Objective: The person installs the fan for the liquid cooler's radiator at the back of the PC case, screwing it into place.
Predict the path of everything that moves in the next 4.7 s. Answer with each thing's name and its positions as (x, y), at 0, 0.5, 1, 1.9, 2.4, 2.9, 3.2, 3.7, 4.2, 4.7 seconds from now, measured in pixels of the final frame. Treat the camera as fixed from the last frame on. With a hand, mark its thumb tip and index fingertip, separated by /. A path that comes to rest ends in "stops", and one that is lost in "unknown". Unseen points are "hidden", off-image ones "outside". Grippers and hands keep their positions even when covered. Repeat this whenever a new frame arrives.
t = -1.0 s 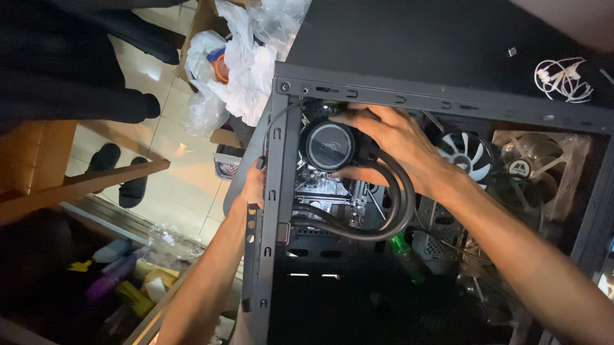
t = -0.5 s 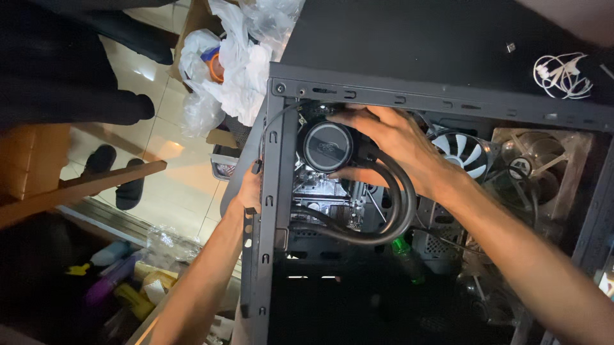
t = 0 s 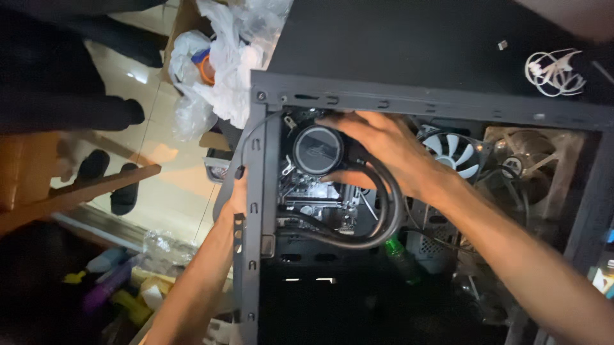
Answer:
round liquid cooler pump head with black hoses: (318, 150) (312, 156) (313, 157) (311, 160) (305, 164) (301, 165) stops
left hand: (259, 146)/(278, 158) (270, 148)/(288, 160) (269, 164)/(286, 175) (269, 173)/(284, 182) (268, 167)/(283, 174) (267, 167)/(287, 176) (263, 163)/(279, 166) (262, 173)/(286, 175) (263, 167)/(282, 173) (249, 171)/(268, 180)
right hand: (323, 185)/(321, 133) (316, 187)/(314, 138) (321, 192)/(320, 144) (321, 195)/(325, 149) (313, 192)/(299, 147) (311, 198)/(300, 151) (310, 195)/(295, 152) (311, 199)/(300, 153) (313, 196)/(296, 155) (316, 196)/(300, 159)

